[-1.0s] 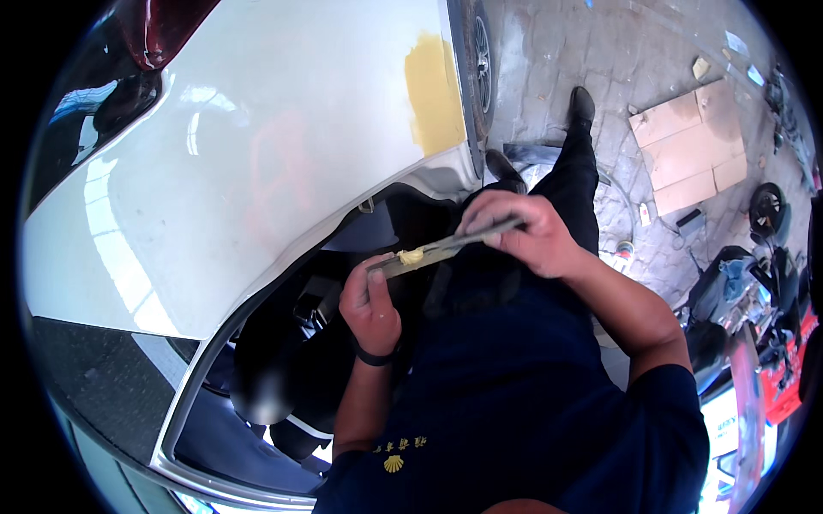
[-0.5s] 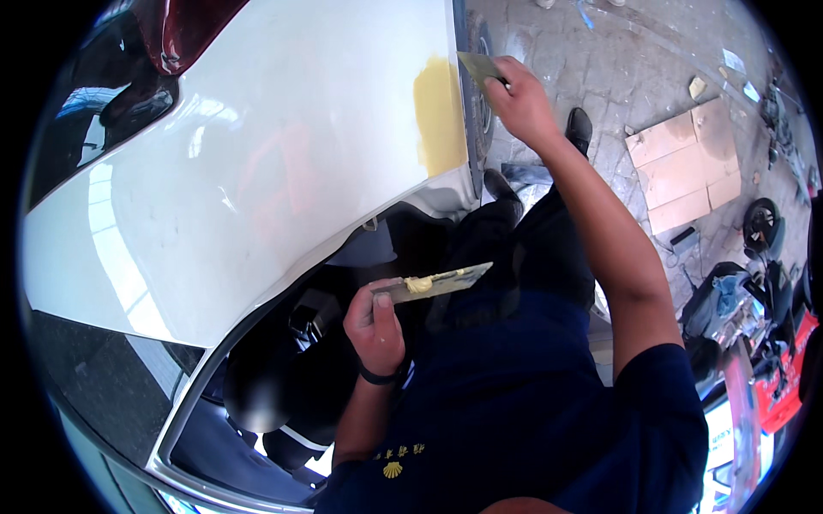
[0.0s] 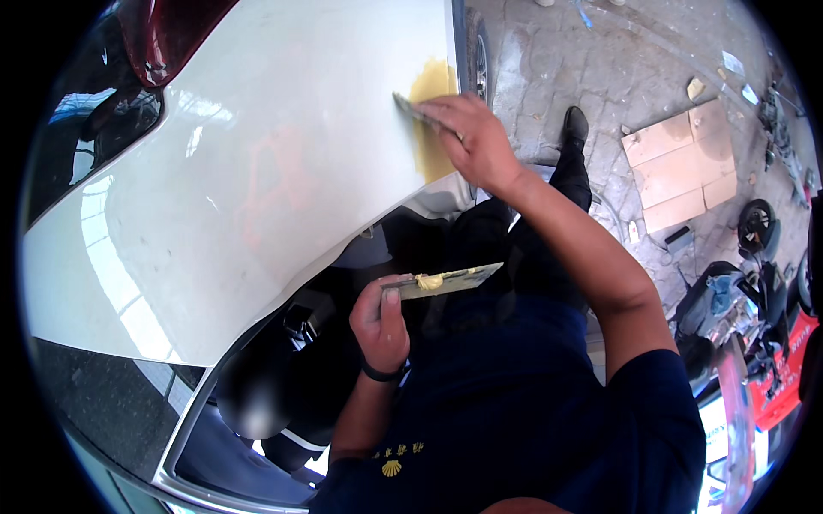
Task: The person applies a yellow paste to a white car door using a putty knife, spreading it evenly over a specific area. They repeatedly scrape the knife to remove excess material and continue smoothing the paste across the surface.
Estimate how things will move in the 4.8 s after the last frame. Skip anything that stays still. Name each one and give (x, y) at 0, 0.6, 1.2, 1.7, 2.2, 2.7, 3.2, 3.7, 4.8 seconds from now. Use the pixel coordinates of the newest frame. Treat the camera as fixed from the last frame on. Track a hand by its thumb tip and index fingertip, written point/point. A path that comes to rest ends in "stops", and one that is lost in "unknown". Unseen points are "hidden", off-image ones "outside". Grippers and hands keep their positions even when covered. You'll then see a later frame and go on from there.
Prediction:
wide putty blade with yellow paste: (445, 281) (441, 274) (438, 270) (442, 291) (440, 280) (505, 249) (701, 111) hidden (698, 449)
grey metal putty scraper: (418, 113) (478, 51) (438, 209) (442, 49) (441, 237) (607, 207) (734, 131) hidden (794, 142)
left hand: (390, 291)/(399, 278) (381, 286)/(395, 274) (387, 275)/(397, 266) (385, 298)/(398, 287) (386, 284)/(397, 274) (449, 242)/(462, 235) (678, 109)/(675, 127) unknown
right hand: (443, 127)/(420, 109) (487, 64)/(476, 47) (472, 229)/(451, 208) (459, 64)/(442, 41) (465, 250)/(443, 232) (625, 209)/(602, 192) (748, 135)/(736, 121) unknown

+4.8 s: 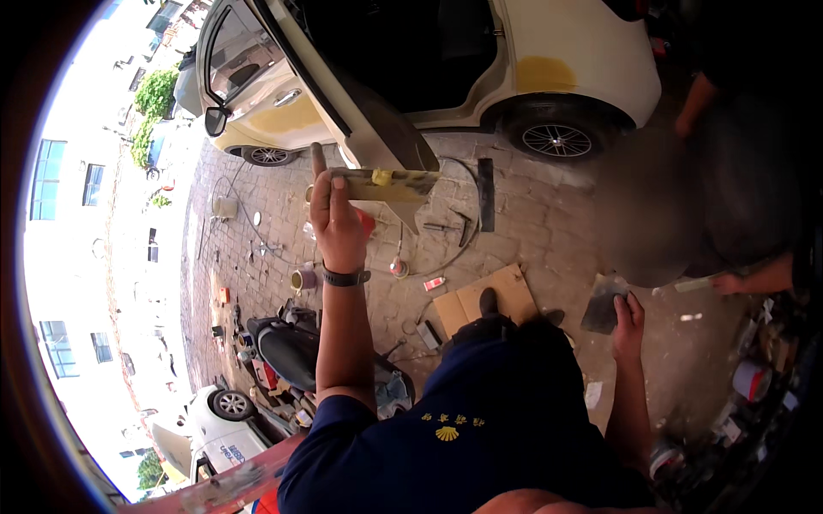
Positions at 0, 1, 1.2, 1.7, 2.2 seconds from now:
wide putty blade with yellow paste: (383, 188) (342, 286) (324, 298) (287, 194) (258, 179)
grey metal putty scraper: (604, 305) (432, 249) (382, 243) (314, 178) (272, 173)
white rear car door: (360, 116) (425, 67) stops
left hand: (340, 179)/(353, 168) (324, 296)/(331, 289) (308, 317)/(311, 310) (275, 208)/(281, 205) (255, 187)/(259, 178)
right hand: (618, 299)/(612, 306) (436, 232)/(428, 230) (383, 231)/(378, 231) (318, 166)/(315, 166) (273, 167)/(271, 169)

